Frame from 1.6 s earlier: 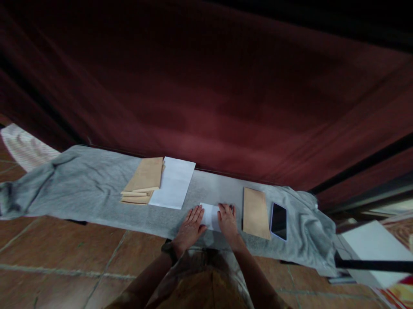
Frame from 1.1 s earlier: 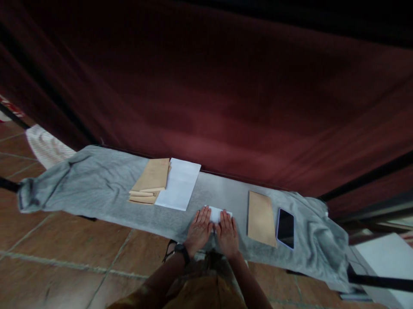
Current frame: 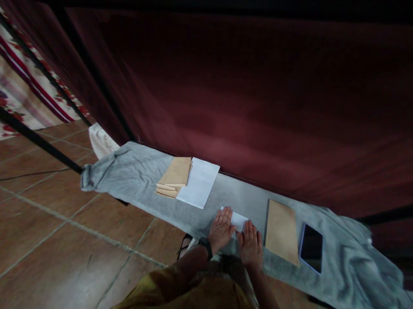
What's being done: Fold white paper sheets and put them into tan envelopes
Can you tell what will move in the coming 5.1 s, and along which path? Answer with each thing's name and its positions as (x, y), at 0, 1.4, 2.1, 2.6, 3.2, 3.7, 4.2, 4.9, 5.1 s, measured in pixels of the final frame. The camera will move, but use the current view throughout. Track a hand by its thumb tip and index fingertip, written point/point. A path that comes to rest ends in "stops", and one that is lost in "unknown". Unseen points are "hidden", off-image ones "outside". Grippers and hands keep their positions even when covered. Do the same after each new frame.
left hand: (234, 228)/(233, 213) (221, 225)/(222, 210) (220, 230)/(230, 225) (220, 227)/(229, 224) (224, 211)/(226, 201) (230, 225)/(233, 213) (224, 223)/(226, 210) (220, 222)/(222, 208) (219, 222)/(221, 208)
right hand: (240, 236)/(247, 223) (240, 243)/(247, 229) (240, 242)/(246, 229) (245, 240)/(243, 229) (248, 221)/(246, 223) (241, 224)/(242, 214) (235, 231)/(240, 219) (242, 235)/(247, 223) (242, 234)/(247, 222)

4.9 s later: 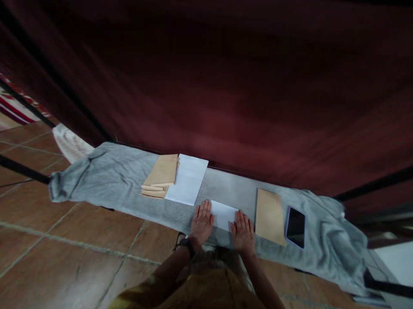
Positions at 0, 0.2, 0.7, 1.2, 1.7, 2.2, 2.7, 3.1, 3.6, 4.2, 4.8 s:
folded white paper: (223, 216) (224, 216) (224, 218) (218, 218) (217, 219) (222, 219) (235, 213) stops
tan envelope: (162, 170) (162, 170) (162, 170) (162, 170) (161, 173) (194, 191) (203, 209) (210, 217) (210, 217) (210, 222) (214, 221)
left hand: (211, 217)/(211, 203) (210, 217)/(211, 203) (210, 218)/(211, 204) (209, 218)/(212, 208) (164, 190)/(167, 186) (198, 212)/(204, 210) (217, 235)/(221, 219) (210, 243)/(225, 212) (219, 239)/(225, 210) (220, 244)/(228, 215) (219, 244)/(225, 213)
right hand: (233, 226)/(237, 214) (233, 225)/(237, 213) (234, 224)/(238, 213) (219, 226)/(221, 213) (219, 226)/(221, 213) (224, 216)/(222, 210) (223, 226)/(219, 221) (229, 224)/(229, 225) (235, 218)/(237, 216) (232, 222)/(232, 225) (234, 222)/(232, 221)

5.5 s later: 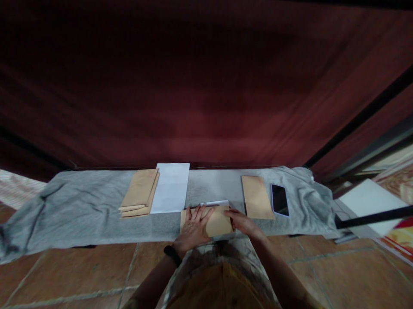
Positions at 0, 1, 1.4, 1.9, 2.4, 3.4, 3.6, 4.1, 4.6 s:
folded white paper: (218, 203) (224, 208) (220, 211) (231, 196) (230, 208) (228, 208) (227, 208) hidden hidden
tan envelope: (206, 222) (194, 222) (185, 224) (186, 224) (186, 223) (192, 223) (198, 222) (201, 219) (203, 218)
left hand: (212, 240)/(213, 211) (193, 235)/(192, 210) (184, 237)/(180, 213) (184, 239)/(180, 213) (184, 240)/(181, 214) (189, 238)/(189, 212) (196, 238)/(197, 211) (199, 235)/(201, 208) (200, 234)/(202, 208)
right hand: (223, 213)/(220, 214) (228, 209)/(230, 205) (225, 211)/(227, 205) (238, 203)/(237, 200) (236, 206)/(237, 206) unknown

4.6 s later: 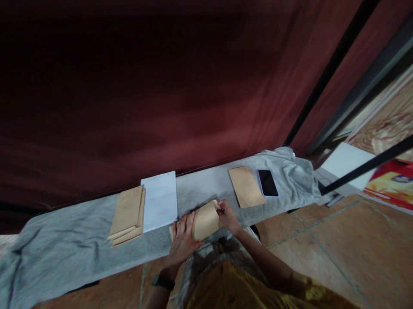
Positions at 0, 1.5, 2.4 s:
tan envelope: (197, 223) (205, 204) (201, 205)
left hand: (198, 239)/(193, 213) (204, 222)/(202, 215) (210, 193)/(208, 183)
right hand: (216, 211)/(217, 207) (225, 211)/(221, 205) (217, 217)/(209, 210)

